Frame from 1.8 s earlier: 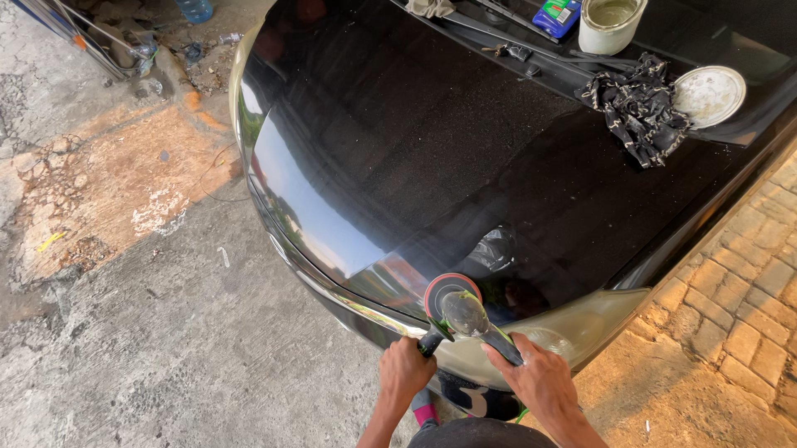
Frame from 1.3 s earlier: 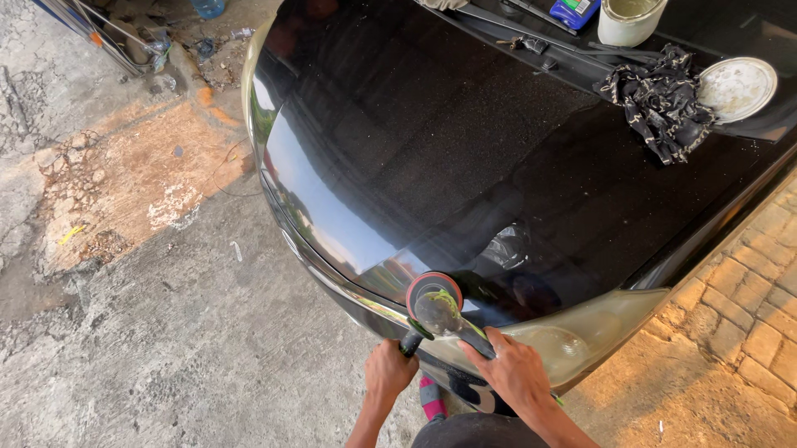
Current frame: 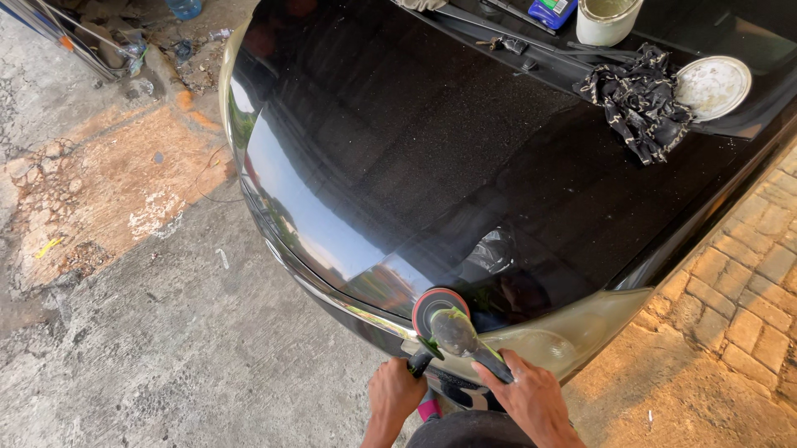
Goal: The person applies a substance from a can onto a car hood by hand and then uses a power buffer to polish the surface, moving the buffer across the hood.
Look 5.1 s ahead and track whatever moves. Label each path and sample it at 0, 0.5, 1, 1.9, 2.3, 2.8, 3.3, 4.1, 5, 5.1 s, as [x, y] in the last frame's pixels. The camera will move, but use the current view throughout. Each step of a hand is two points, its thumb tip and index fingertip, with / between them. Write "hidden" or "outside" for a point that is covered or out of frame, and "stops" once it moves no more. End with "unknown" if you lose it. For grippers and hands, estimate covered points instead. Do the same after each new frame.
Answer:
green and gray power buffer: [452, 331] [475, 329] [449, 336] [487, 325] [443, 326] [406, 331] [469, 303] [491, 270] [498, 250] [512, 239]
left hand: [416, 374]/[409, 377] [433, 375]/[423, 374] [421, 382]/[411, 383] [461, 346]/[428, 368] [419, 352]/[392, 379] [388, 358]/[368, 387] [444, 329]/[417, 354] [466, 295]/[431, 324] [473, 277]/[439, 306] [487, 264]/[451, 291]
right hand: [480, 369]/[499, 358] [504, 371]/[522, 362] [481, 374]/[500, 364] [517, 372]/[532, 347] [489, 387]/[492, 346] [441, 379]/[454, 345] [501, 347]/[517, 328] [521, 313]/[543, 300] [529, 291]/[545, 283] [542, 277]/[560, 270]

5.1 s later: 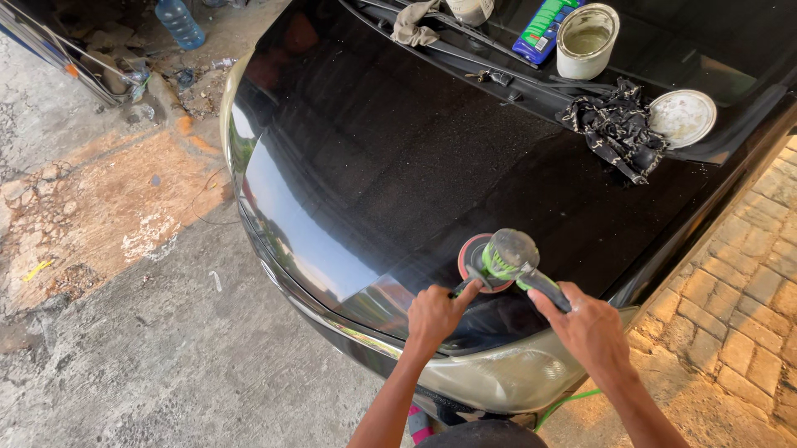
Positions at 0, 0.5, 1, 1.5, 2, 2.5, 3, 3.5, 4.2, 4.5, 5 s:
green and gray power buffer: [504, 260] [439, 293] [418, 291] [508, 228] [445, 260] [377, 315] [484, 269] [509, 266] [466, 295] [522, 269] [484, 297]
left hand: [480, 285]/[445, 312] [419, 323]/[401, 341] [402, 319]/[380, 349] [485, 252]/[454, 277] [426, 287]/[402, 317] [363, 343]/[356, 373] [463, 296]/[433, 325] [488, 291]/[450, 319] [446, 322]/[417, 355] [498, 294]/[463, 323] [460, 324]/[433, 342]
right hand: [533, 298]/[552, 291] [468, 329]/[487, 322] [446, 319]/[469, 316] [537, 258]/[558, 258] [472, 291]/[500, 294] [401, 345]/[426, 332] [512, 303]/[539, 302] [539, 301]/[564, 303] [494, 327]/[522, 329] [550, 307]/[574, 310] [509, 339]/[535, 336]

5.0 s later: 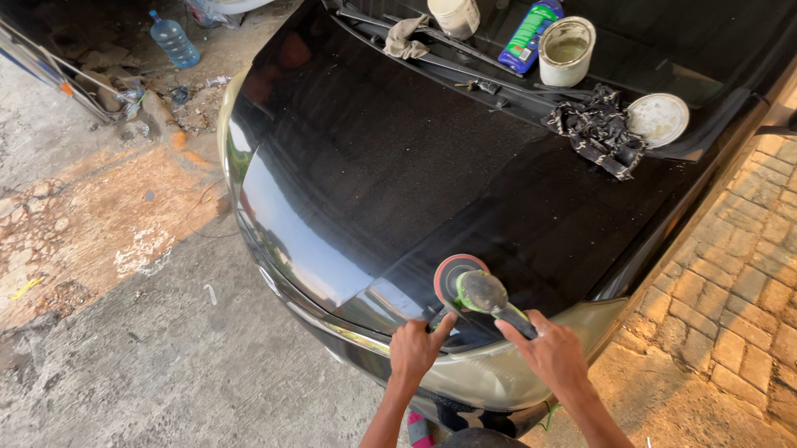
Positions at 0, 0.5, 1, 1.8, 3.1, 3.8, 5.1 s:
green and gray power buffer: [477, 291] [400, 322] [360, 345] [452, 350] [474, 349] [591, 289] [520, 278]
left hand: [455, 317]/[429, 337] [385, 350]/[371, 377] [352, 374]/[343, 403] [428, 375]/[405, 393] [450, 373]/[421, 396] [564, 309]/[519, 328] [497, 301]/[465, 328]
right hand: [501, 329]/[526, 326] [420, 354]/[447, 347] [382, 371]/[408, 359] [492, 403]/[474, 382] [500, 392]/[520, 390] [615, 337]/[640, 344] [547, 315]/[576, 314]

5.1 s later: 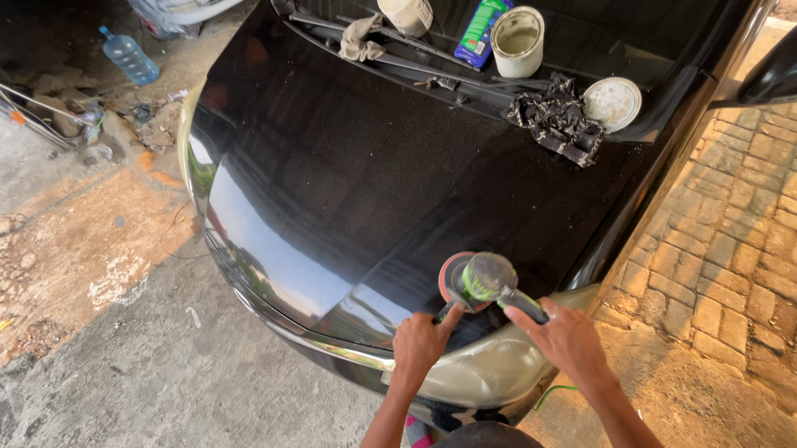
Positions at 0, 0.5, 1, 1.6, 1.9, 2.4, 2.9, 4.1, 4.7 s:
green and gray power buffer: [483, 280] [464, 296] [451, 281] [373, 330] [350, 339] [306, 353] [306, 351] [444, 211] [397, 274]
left hand: [461, 307]/[433, 337] [447, 323]/[424, 349] [432, 308]/[409, 328] [361, 361]/[351, 390] [342, 370]/[335, 396] [306, 384]/[306, 415] [304, 381]/[304, 411] [432, 241]/[411, 279] [389, 302]/[379, 346]
right hand: [511, 317]/[543, 310] [496, 326]/[525, 330] [477, 312]/[507, 310] [392, 360]/[424, 352] [370, 367]/[398, 358] [320, 375]/[349, 360] [317, 371]/[350, 356] [472, 231]/[502, 234] [425, 290]/[452, 265]

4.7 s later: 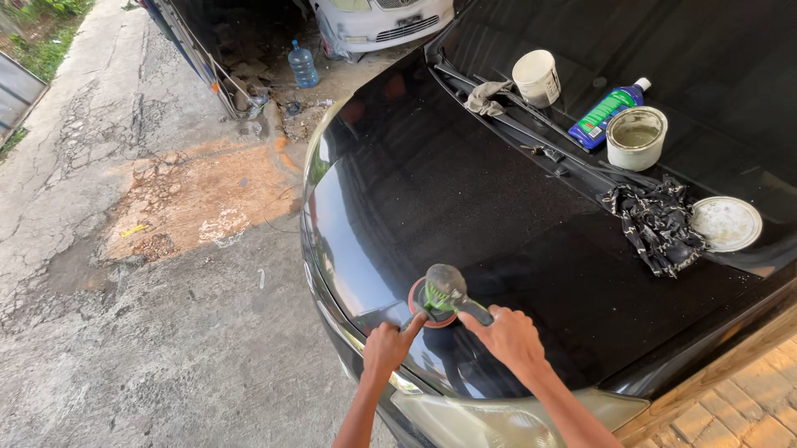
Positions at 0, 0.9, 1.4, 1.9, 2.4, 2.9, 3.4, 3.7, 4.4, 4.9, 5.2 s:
green and gray power buffer: [442, 294] [550, 258] [455, 284] [380, 312] [359, 321] [462, 290] [542, 284] [487, 290] [389, 320] [356, 338] [401, 332]
left hand: [425, 315]/[400, 351] [529, 277]/[490, 299] [438, 307]/[411, 337] [369, 334]/[354, 368] [348, 345]/[339, 382] [444, 314]/[417, 344] [518, 307]/[482, 334] [466, 316]/[436, 345] [376, 346]/[363, 383] [346, 364]/[337, 404] [388, 356]/[371, 393]
right hand: [462, 317]/[496, 309] [574, 283]/[609, 286] [474, 308]/[509, 304] [396, 329]/[428, 319] [372, 337]/[404, 332] [483, 317]/[519, 312] [562, 314]/[596, 323] [509, 321]/[539, 332] [406, 343]/[442, 328] [369, 357]/[403, 343] [421, 354]/[457, 338]

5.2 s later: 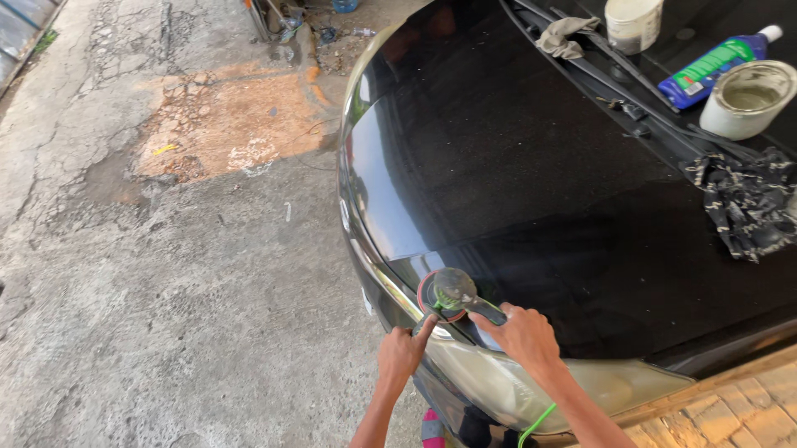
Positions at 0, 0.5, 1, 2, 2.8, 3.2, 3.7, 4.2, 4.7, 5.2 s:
green and gray power buffer: [451, 294] [573, 289] [603, 296] [444, 312] [533, 348] [472, 348] [546, 355] [579, 354] [494, 347] [498, 345]
left hand: [435, 316]/[413, 349] [548, 312]/[508, 337] [575, 318]/[529, 338] [427, 337]/[411, 353] [504, 367]/[473, 382] [451, 372]/[427, 402] [520, 379]/[482, 397] [547, 372]/[505, 388] [468, 370]/[436, 394] [471, 367]/[438, 395]
right hand: [473, 319]/[509, 308] [600, 324]/[636, 325] [627, 332]/[662, 340] [463, 341]/[494, 338] [553, 392]/[586, 407] [492, 386]/[523, 388] [573, 403]/[601, 421] [618, 415]/[598, 389] [513, 387]/[544, 398] [516, 391]/[547, 402]

